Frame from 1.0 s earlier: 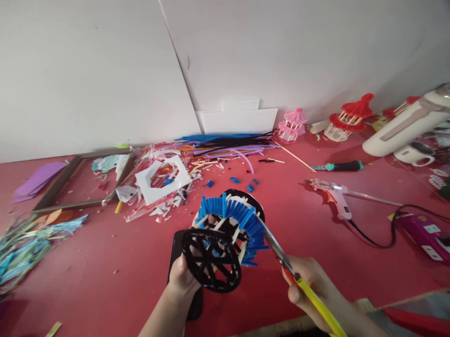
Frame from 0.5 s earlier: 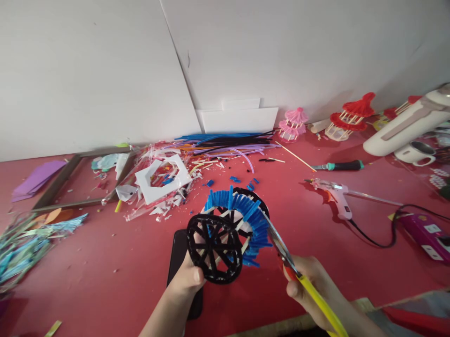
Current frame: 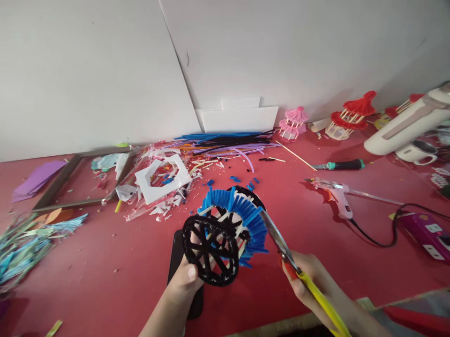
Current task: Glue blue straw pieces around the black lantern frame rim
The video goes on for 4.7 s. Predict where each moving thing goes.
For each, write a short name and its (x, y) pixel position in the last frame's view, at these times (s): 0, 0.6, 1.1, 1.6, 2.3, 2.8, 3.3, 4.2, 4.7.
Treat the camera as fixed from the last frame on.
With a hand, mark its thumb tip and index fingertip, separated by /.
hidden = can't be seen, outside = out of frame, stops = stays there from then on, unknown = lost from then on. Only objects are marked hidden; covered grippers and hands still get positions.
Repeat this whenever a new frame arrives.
left hand: (188, 269)/(199, 220) (193, 269)/(205, 210) (193, 266)/(202, 209) (191, 263)/(205, 211) (200, 263)/(208, 208) (202, 253)/(213, 202) unknown
right hand: (291, 284)/(297, 287) (297, 293)/(301, 290) (291, 292)/(302, 292) (292, 286)/(295, 289) (298, 283)/(300, 286) (290, 280)/(296, 284) (288, 278)/(296, 282) (286, 278)/(299, 286) (291, 281)/(297, 284)

